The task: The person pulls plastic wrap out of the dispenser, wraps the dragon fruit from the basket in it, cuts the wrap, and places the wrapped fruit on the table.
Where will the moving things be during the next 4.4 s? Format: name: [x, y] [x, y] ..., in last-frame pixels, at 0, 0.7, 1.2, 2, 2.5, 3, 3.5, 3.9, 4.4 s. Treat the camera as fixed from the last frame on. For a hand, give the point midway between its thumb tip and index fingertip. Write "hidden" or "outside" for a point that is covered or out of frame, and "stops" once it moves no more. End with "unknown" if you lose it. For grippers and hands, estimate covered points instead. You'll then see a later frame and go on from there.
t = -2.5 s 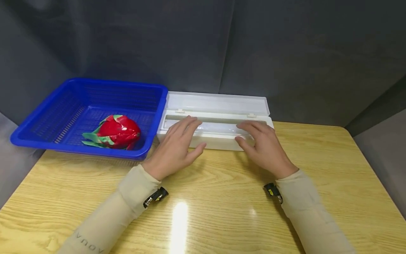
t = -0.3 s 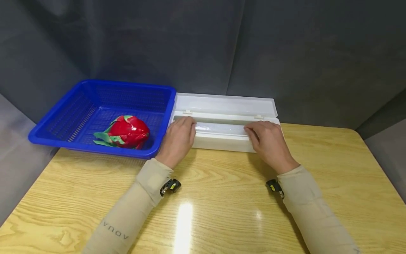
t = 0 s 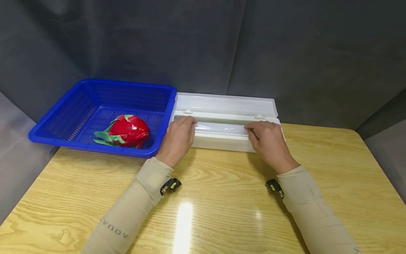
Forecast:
right hand: [252, 129] [253, 130] [254, 130] [256, 131] [256, 131] [258, 132] [258, 132] stops

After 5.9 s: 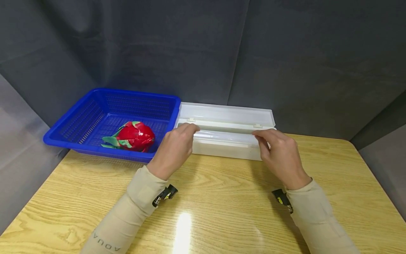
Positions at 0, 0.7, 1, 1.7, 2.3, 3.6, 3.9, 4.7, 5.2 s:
right hand: [260, 135] [262, 134] [263, 134] [265, 133] [267, 132] [270, 131] [270, 131] stops

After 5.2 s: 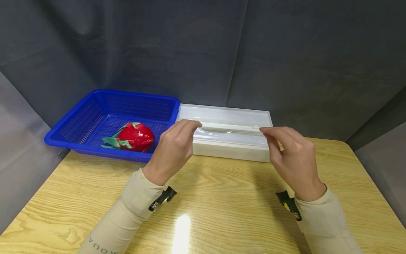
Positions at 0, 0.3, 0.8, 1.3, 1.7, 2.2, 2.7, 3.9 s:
right hand: [270, 131] [271, 131] [273, 131] [274, 131] [275, 130] [277, 130] stops

